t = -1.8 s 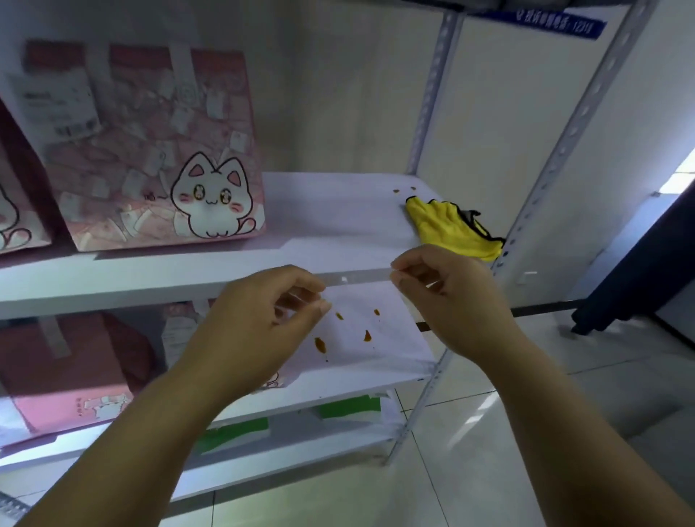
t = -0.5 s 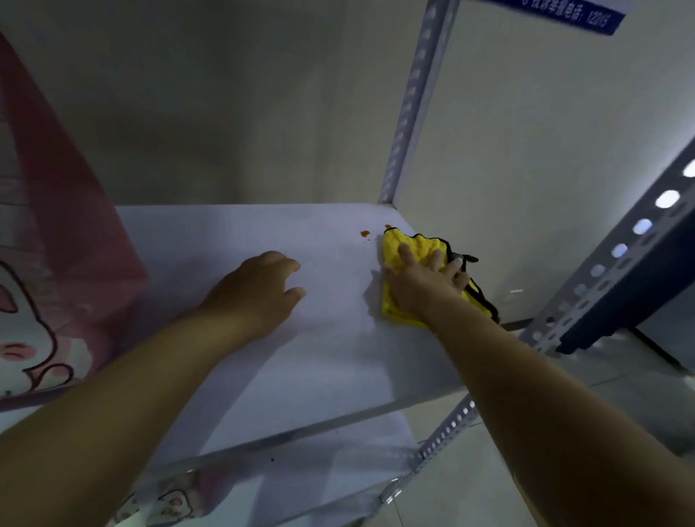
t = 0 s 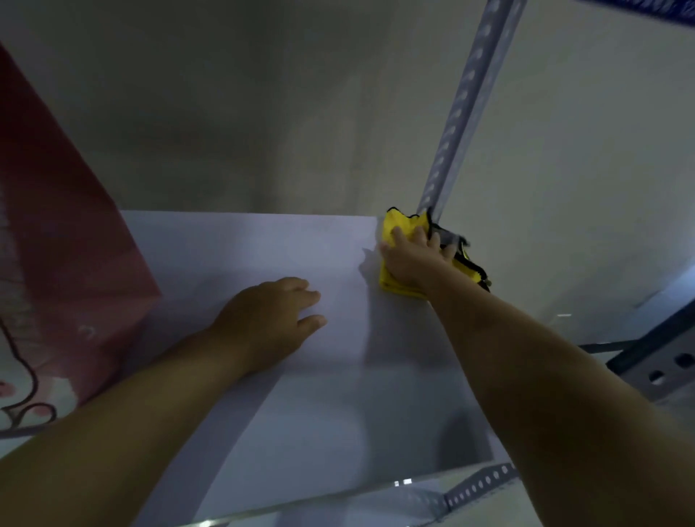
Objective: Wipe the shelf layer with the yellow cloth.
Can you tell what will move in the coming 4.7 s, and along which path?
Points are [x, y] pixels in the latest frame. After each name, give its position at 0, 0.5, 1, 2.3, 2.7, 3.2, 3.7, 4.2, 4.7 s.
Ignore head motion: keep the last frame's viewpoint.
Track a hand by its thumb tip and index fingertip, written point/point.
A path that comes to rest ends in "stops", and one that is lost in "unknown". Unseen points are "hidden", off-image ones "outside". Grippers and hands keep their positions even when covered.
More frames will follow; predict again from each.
yellow cloth with black trim: [424, 253] [434, 265] [409, 278] outside outside outside outside outside outside
left hand: [326, 312]/[324, 284] [325, 313]/[320, 283] [322, 316]/[316, 296] outside outside outside outside outside outside
right hand: [382, 240]/[394, 231] [405, 257]/[411, 240] [382, 270]/[383, 248] [330, 505]/[344, 435] outside outside outside outside outside

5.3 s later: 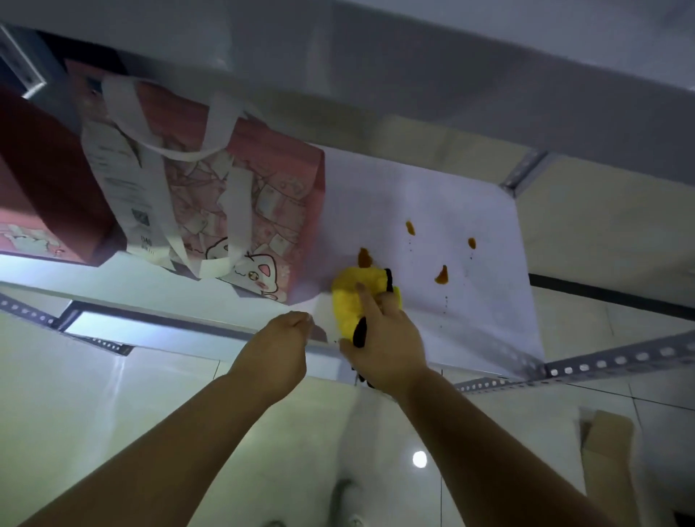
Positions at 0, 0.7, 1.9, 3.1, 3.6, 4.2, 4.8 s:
yellow cloth with black trim: [362, 308] [353, 326] [435, 299] [376, 280] [492, 257] [479, 255] [423, 244]
left hand: [293, 342]/[319, 317] [274, 349]/[309, 321] [344, 319]/[339, 304] [337, 316]/[341, 299] [356, 309]/[350, 292] [365, 302]/[361, 277] [364, 307]/[361, 283]
right hand: [341, 342]/[357, 288] [326, 370]/[341, 327] [415, 323]/[427, 285] [364, 302]/[360, 270] [473, 259]/[485, 236] [463, 263]/[471, 241] [419, 262]/[414, 240]

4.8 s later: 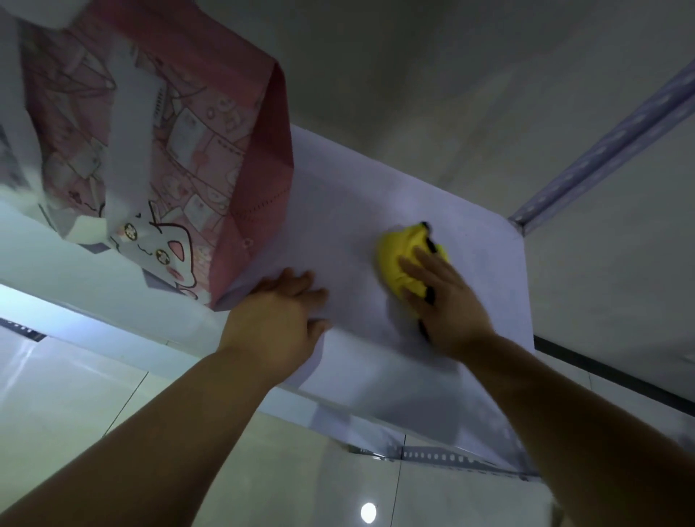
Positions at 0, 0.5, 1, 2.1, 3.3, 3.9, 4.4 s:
yellow cloth with black trim: [410, 264] [386, 262] [451, 318] [47, 491] outside hidden hidden
left hand: [320, 331]/[322, 299] [314, 335]/[316, 305] [316, 323]/[315, 306] outside unknown
right hand: [402, 286]/[401, 258] [362, 285]/[366, 251] [420, 343]/[433, 300] [102, 450]/[59, 360] unknown

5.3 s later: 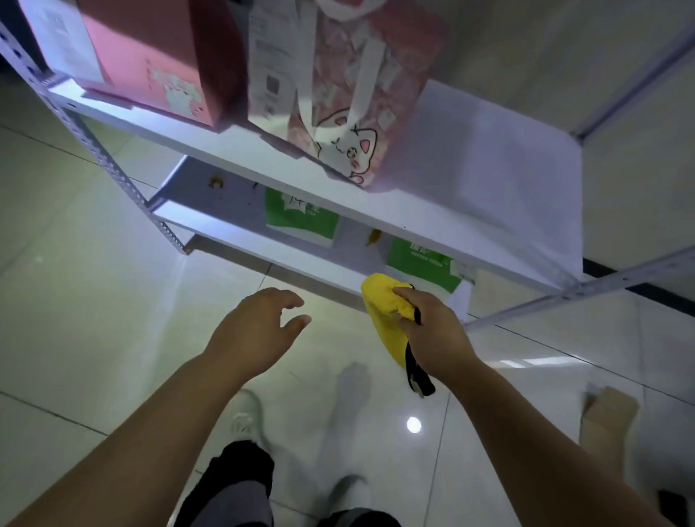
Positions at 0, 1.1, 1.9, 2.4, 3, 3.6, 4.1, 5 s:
yellow cloth with black trim: [393, 323] [351, 273] [367, 244] [377, 230] [374, 244] [352, 272] [356, 277] [351, 302]
left hand: [309, 312]/[304, 299] [319, 273]/[318, 263] [321, 265]/[321, 263] [318, 268]/[321, 262] [314, 266]/[309, 263] [304, 262]/[307, 263] [312, 272]/[316, 276] [306, 298]/[304, 284]
right hand: [397, 311]/[391, 283] [335, 287]/[345, 268] [356, 237]/[377, 229] [366, 218]/[380, 209] [369, 234]/[375, 229] [346, 265]/[349, 250] [347, 272]/[349, 258] [344, 290]/[342, 273]

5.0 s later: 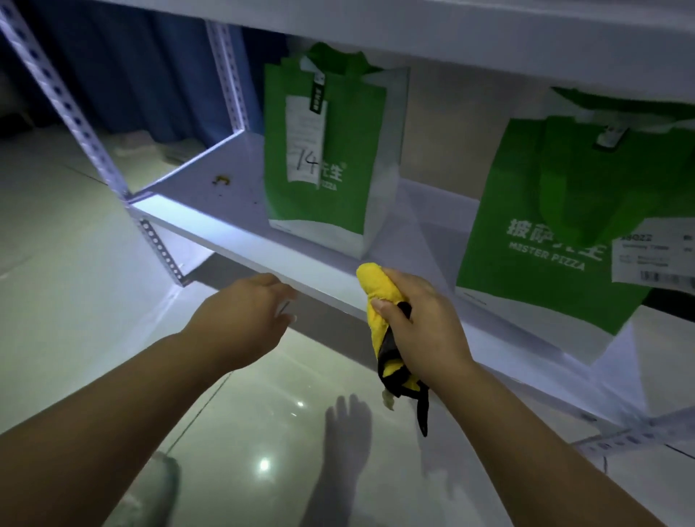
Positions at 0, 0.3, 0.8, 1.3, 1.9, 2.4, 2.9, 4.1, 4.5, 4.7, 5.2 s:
yellow cloth with black trim: [389, 326] [288, 283] [204, 222] [211, 197] [193, 187] [208, 190] [276, 192] [226, 167] [227, 190] [193, 205] [198, 198]
left hand: [298, 307]/[301, 286] [216, 269]/[224, 252] [170, 209]/[178, 205] [170, 202]/[175, 207] [168, 195]/[179, 198] [168, 196]/[178, 199] [174, 192]/[182, 191] [179, 193]/[186, 197] [167, 199]/[173, 207] [165, 202]/[162, 213] [162, 205]/[169, 209]
right hand: [375, 296]/[374, 263] [275, 258]/[280, 230] [196, 204]/[212, 188] [197, 198]/[203, 182] [183, 193]/[181, 179] [194, 193]/[199, 178] [260, 181]/[280, 172] [206, 166]/[215, 152] [206, 191]/[217, 176] [178, 213]/[190, 196] [184, 204]/[195, 203]

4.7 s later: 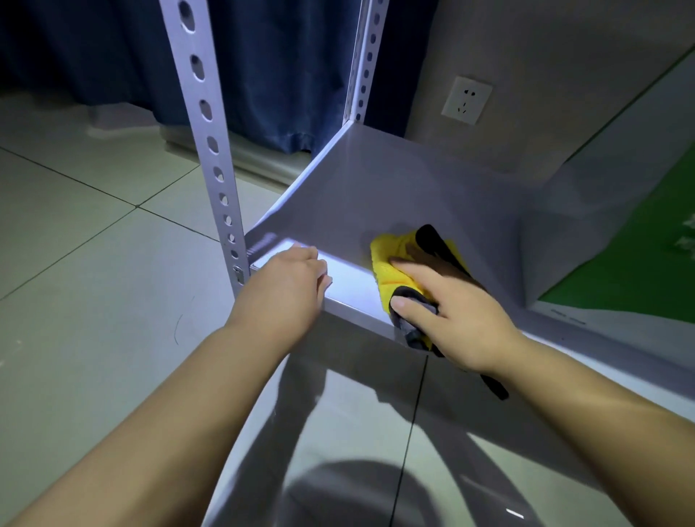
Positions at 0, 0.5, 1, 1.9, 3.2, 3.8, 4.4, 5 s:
yellow cloth with black trim: [415, 280] [397, 258] [419, 198] [414, 298] hidden hidden hidden hidden
left hand: [326, 263]/[314, 281] [324, 269]/[321, 270] [324, 252]/[316, 270] [328, 298]/[333, 304] unknown
right hand: [395, 298]/[388, 255] [375, 270]/[381, 263] [386, 191]/[404, 167] [417, 302]/[393, 290] unknown

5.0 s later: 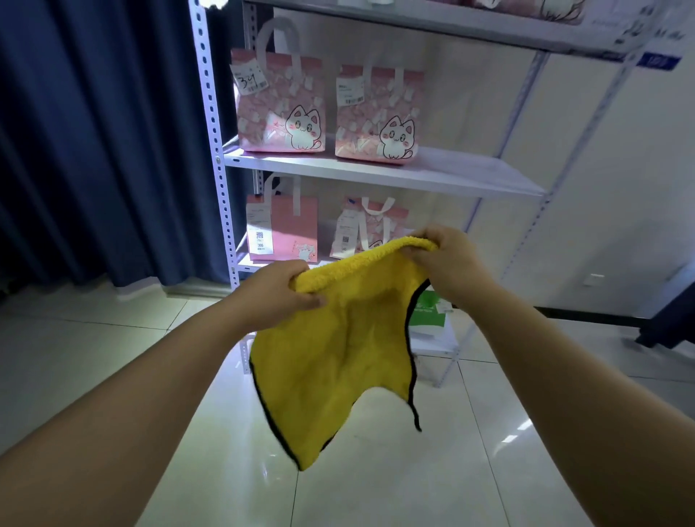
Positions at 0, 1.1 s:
yellow cloth with black trim: [337, 342] [356, 337]
left hand: [329, 296]/[317, 288] [295, 292]/[281, 298]
right hand: [402, 243]/[399, 246] [423, 272]/[430, 269]

